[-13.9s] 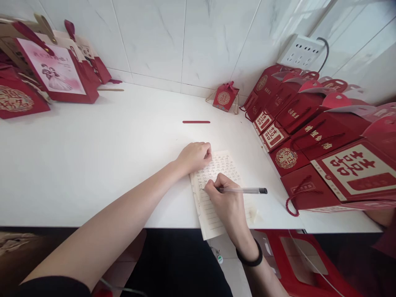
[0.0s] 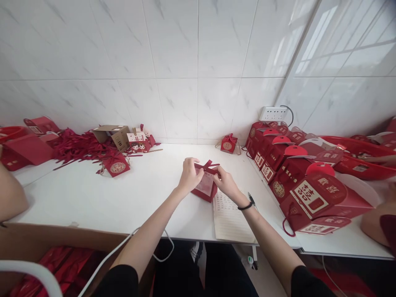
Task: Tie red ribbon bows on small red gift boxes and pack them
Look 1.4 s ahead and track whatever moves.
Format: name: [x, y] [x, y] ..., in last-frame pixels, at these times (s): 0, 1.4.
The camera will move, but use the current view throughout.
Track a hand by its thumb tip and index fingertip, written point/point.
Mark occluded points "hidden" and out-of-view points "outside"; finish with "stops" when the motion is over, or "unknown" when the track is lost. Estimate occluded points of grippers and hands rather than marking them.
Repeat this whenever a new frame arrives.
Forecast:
red gift box with pink wedding couple picture: [205, 183] [210, 167]
left hand: [201, 169]/[200, 163] [208, 146]/[214, 147]
right hand: [215, 176]/[211, 173] [213, 149]/[213, 150]

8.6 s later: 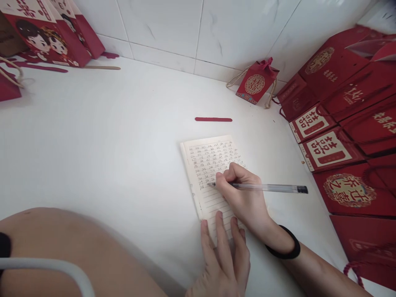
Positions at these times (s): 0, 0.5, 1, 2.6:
clear pen with black cap: [260, 187] [260, 189] [266, 188] [249, 159]
small red gift box with gold emblem and bow: [9, 83] [9, 83] [9, 83] [127, 99]
left hand: [235, 251]/[241, 229] [234, 249]/[241, 229] [235, 248]/[241, 228] [109, 79]/[62, 28]
right hand: [218, 177]/[236, 189] [220, 177]/[237, 189] [225, 174]/[239, 189] [264, 148]/[259, 133]

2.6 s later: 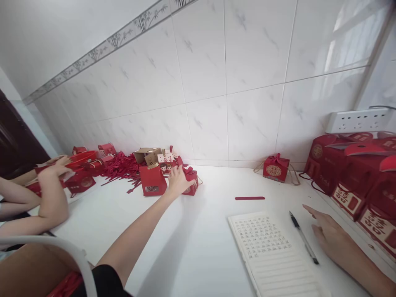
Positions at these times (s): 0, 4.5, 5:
clear pen with black cap: [303, 237] [305, 241] [308, 253]
left hand: [195, 180]/[184, 166] outside outside
right hand: [312, 223]/[300, 208] [272, 231]/[283, 238] [266, 230]/[278, 241]

